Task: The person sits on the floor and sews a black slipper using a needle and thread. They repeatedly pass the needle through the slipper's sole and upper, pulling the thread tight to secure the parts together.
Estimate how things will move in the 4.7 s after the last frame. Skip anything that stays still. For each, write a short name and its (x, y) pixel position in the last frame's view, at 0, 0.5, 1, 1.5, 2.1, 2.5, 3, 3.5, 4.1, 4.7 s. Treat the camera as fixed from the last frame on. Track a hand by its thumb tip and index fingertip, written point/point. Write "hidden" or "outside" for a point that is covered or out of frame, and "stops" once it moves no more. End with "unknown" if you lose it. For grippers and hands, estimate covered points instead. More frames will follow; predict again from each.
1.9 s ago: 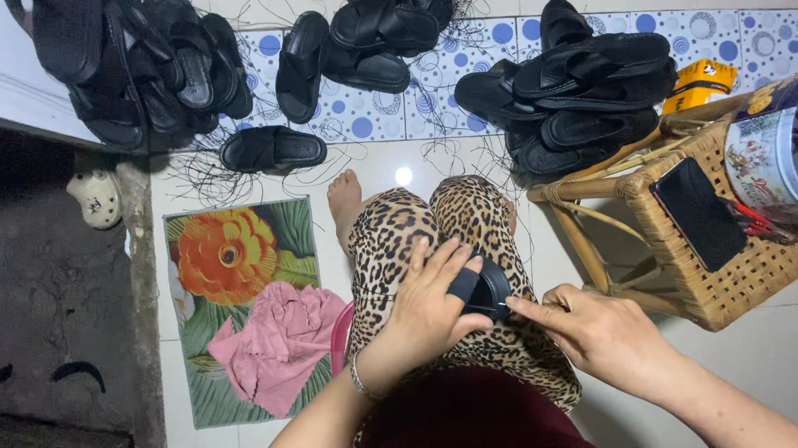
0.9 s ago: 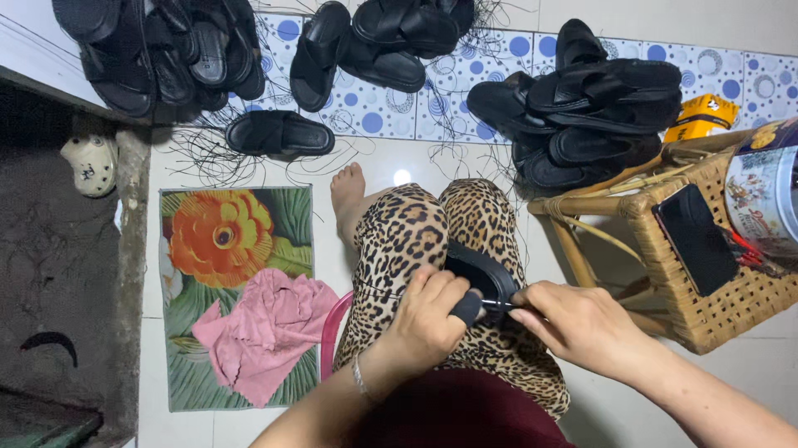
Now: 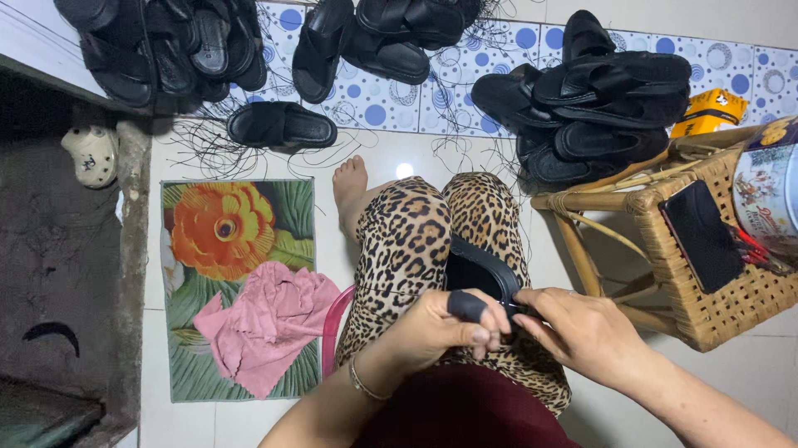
sewing awl needle: (519, 309) (523, 304) (548, 313) (500, 320) (592, 296) (536, 319) (547, 313) (507, 298) (513, 296) (493, 293)
black sewing thread: (506, 311) (501, 308) (531, 301) (486, 316) (509, 304) (455, 292) (502, 309) (402, 292) (380, 289) (385, 294)
left hand: (490, 333)/(493, 331) (492, 310)/(490, 309) (480, 296)/(481, 269) (485, 310)/(490, 280) (449, 310)/(463, 319) (334, 222)/(361, 240) (503, 321)/(498, 284) (321, 246)/(299, 236) (503, 314)/(478, 260) (497, 314)/(484, 257)
right hand: (520, 323)/(521, 299) (552, 335)/(522, 302) (557, 311)/(553, 321) (492, 322)/(484, 312) (571, 279)/(569, 257) (533, 307)/(519, 325) (529, 308)/(514, 302) (537, 320)/(507, 294) (568, 326)/(512, 292) (511, 302)/(513, 297)

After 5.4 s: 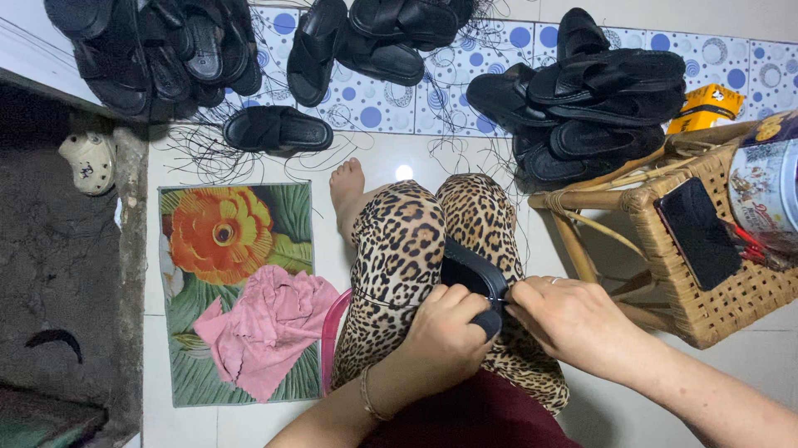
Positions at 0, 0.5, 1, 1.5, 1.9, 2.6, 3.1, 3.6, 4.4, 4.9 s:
sewing awl needle: (503, 300) (508, 307) (535, 314) (559, 325) (511, 318) (510, 317) (530, 289) (515, 290) (500, 295) (487, 292)
black sewing thread: (387, 305) (493, 308) (511, 310) (500, 312) (484, 308) (436, 301) (448, 291) (399, 293) (376, 286) (376, 286)
left hand: (492, 331)/(480, 332) (481, 317)/(480, 298) (475, 298)/(473, 258) (460, 299)/(462, 278) (467, 310)/(478, 293) (328, 240)/(362, 235) (370, 242)/(395, 242) (278, 261)/(273, 272) (495, 316)/(467, 283) (497, 319)/(473, 257)
right hand: (512, 312)/(530, 310) (544, 330)/(513, 303) (541, 308)/(534, 318) (528, 334)/(527, 345) (514, 304)/(510, 304) (514, 326)/(507, 322) (538, 256)/(528, 278) (545, 311)/(513, 282) (545, 314)/(504, 294) (502, 298)/(507, 290)

